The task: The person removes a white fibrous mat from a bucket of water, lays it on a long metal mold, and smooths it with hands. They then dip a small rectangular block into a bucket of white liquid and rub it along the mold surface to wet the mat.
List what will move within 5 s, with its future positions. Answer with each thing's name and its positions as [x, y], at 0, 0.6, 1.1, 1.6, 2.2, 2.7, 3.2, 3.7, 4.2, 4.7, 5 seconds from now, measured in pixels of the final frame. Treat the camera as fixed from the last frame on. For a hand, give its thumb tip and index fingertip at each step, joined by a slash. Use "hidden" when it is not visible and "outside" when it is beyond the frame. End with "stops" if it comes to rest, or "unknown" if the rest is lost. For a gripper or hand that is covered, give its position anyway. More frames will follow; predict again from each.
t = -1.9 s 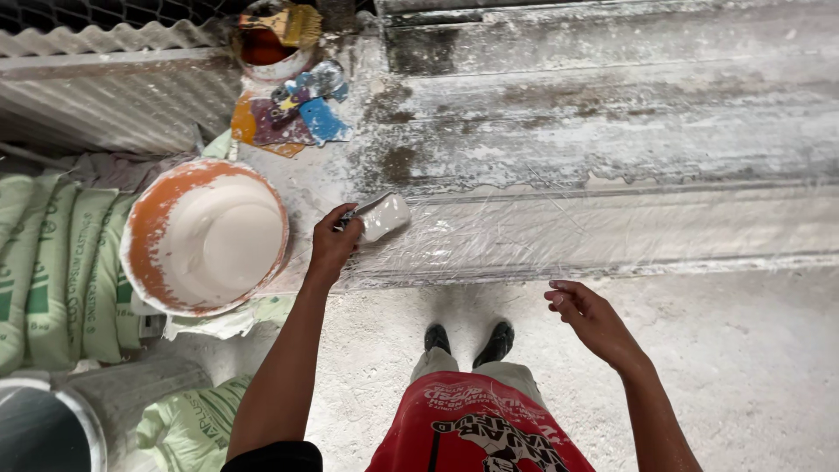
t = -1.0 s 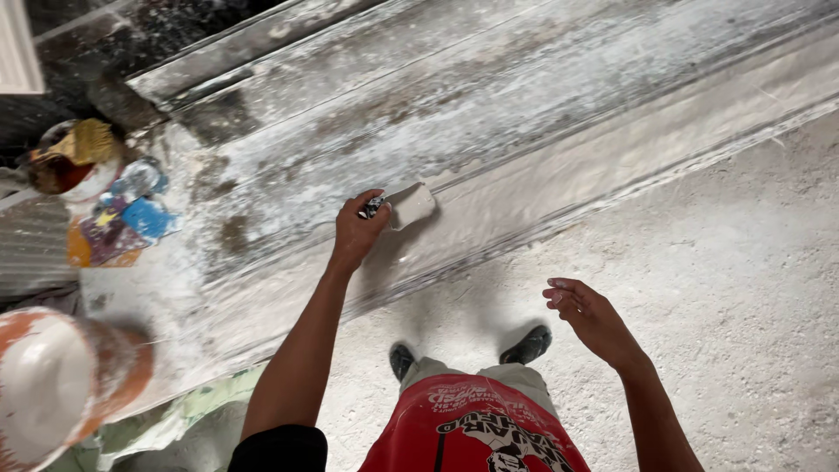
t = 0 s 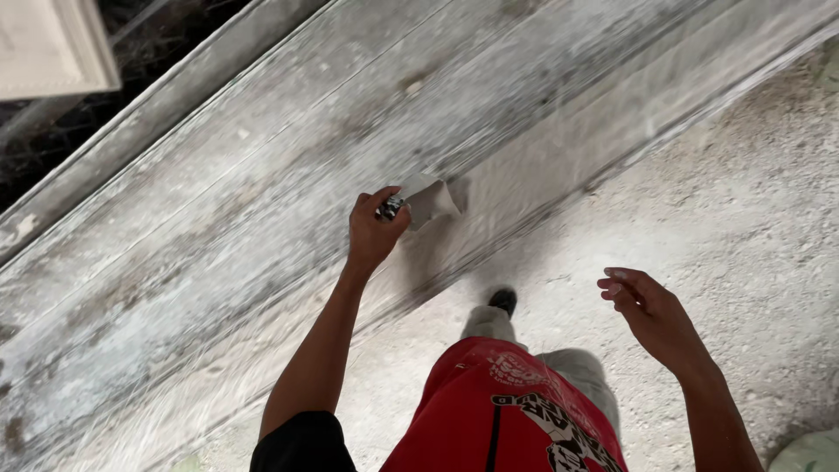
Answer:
small rectangular plaster-coated scoop: [425, 202] [613, 59] outside outside outside [616, 106] [444, 237] [235, 369] outside outside outside
left hand: [405, 208]/[395, 189] [606, 69]/[585, 51] outside outside outside [665, 90]/[642, 86] [490, 228]/[452, 228] [282, 363]/[246, 365] outside outside outside
right hand: [613, 292]/[605, 273] outside/[815, 127] outside outside outside [724, 49]/[698, 58] [483, 193]/[474, 195] [303, 310]/[303, 313] [187, 406]/[190, 401] outside outside

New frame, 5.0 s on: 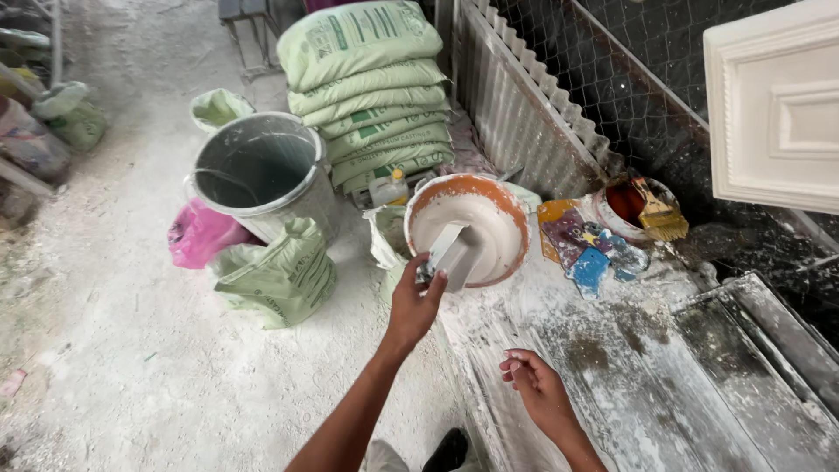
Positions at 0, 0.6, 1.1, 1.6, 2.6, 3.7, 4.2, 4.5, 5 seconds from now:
small rectangular plaster-coated scoop: [452, 256] [467, 257] [480, 269] [508, 249] [500, 360] outside outside outside hidden
left hand: [444, 275]/[430, 256] [452, 266]/[464, 245] [467, 262]/[468, 259] [480, 249]/[492, 239] [487, 345]/[495, 337] outside outside outside unknown
right hand: [516, 367]/[507, 358] [546, 409]/[540, 399] [549, 463]/[546, 450] outside outside outside outside unknown

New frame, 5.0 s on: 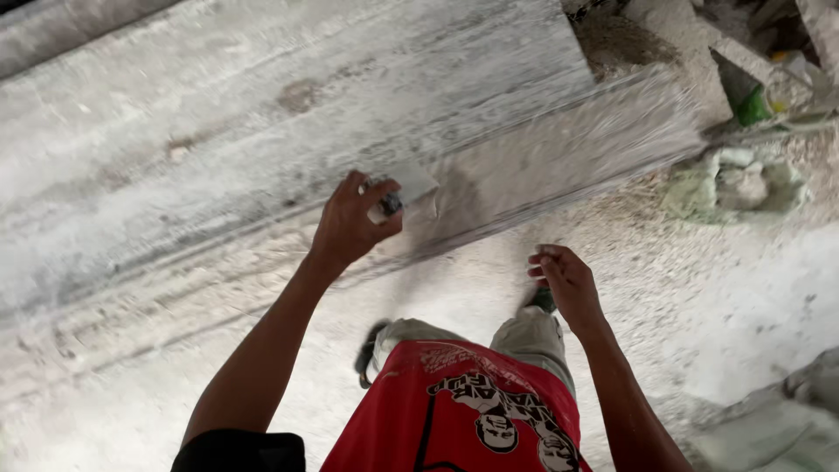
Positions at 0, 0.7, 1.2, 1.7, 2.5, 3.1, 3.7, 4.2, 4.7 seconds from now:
small rectangular plaster-coated scoop: [406, 189] [594, 106] [480, 150] [216, 260] outside outside outside outside outside
left hand: [397, 217]/[392, 186] [598, 143]/[592, 107] [497, 168]/[472, 146] [251, 269]/[212, 261] outside outside outside outside outside
right hand: [546, 259]/[538, 251] [618, 192]/[614, 177] [591, 183]/[588, 166] [363, 258]/[360, 245] [43, 347]/[40, 340] outside outside outside outside

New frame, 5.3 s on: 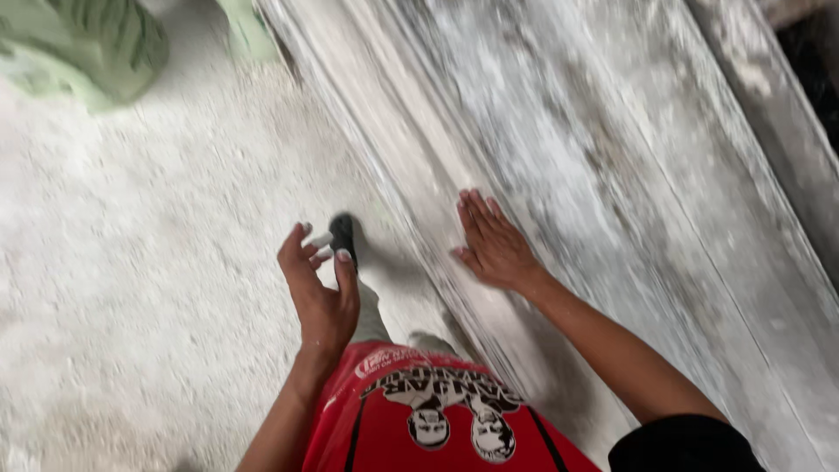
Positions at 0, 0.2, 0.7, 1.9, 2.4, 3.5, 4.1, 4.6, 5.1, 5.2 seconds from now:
left hand: [342, 256]/[300, 227] [390, 361]/[350, 338] outside outside outside outside outside outside outside [415, 457]/[374, 423]
right hand: [457, 251]/[464, 204] [495, 316]/[504, 269] outside/[613, 438] outside outside outside outside [573, 462]/[601, 435] [490, 318]/[513, 280] [460, 266]/[482, 225]

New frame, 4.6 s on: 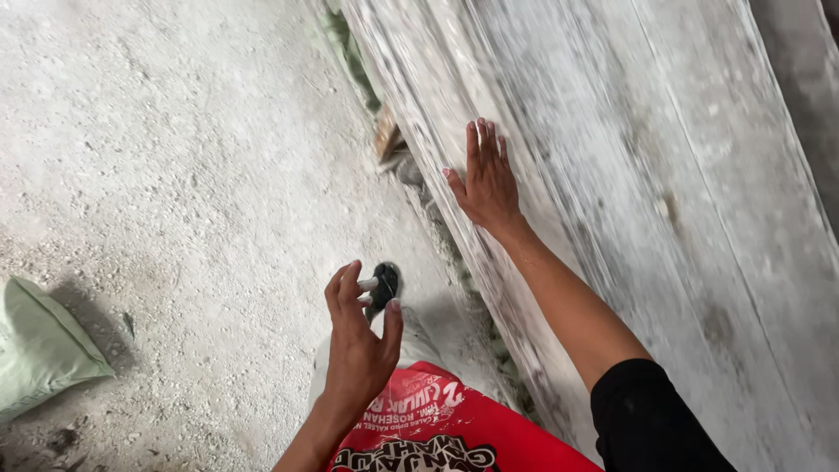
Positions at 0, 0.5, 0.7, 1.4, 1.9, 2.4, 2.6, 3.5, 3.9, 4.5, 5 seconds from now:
left hand: [393, 305]/[354, 263] [274, 84]/[227, 37] outside outside outside outside outside outside outside [428, 326]/[399, 279] outside
right hand: [448, 171]/[474, 124] outside outside outside outside outside outside outside [418, 17]/outside [543, 270]/[551, 228] [617, 444]/[624, 404]

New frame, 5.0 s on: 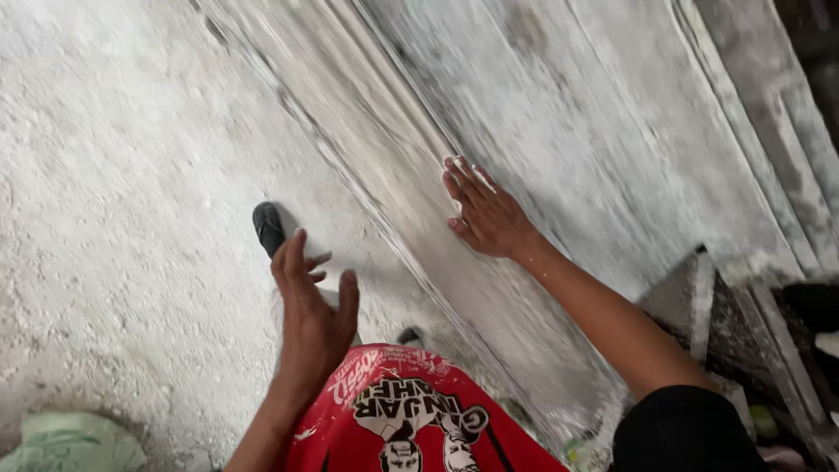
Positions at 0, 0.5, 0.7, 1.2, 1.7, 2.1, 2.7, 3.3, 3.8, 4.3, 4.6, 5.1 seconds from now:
left hand: [349, 276]/[299, 231] [449, 396]/[415, 359] [465, 406]/[434, 368] [506, 418]/[500, 382] [523, 426]/[547, 415] [498, 385]/[497, 356] [439, 303]/[435, 272] [311, 93]/[319, 90] [320, 153]/[321, 116] outside outside outside
right hand: [451, 220]/[451, 173] [535, 341]/[536, 299] [552, 367]/[552, 326] [564, 387]/[571, 346] [547, 401]/[555, 361] [538, 407]/[549, 365] [445, 279]/[457, 238] [329, 102]/[348, 45] [357, 158]/[370, 107] outside outside outside

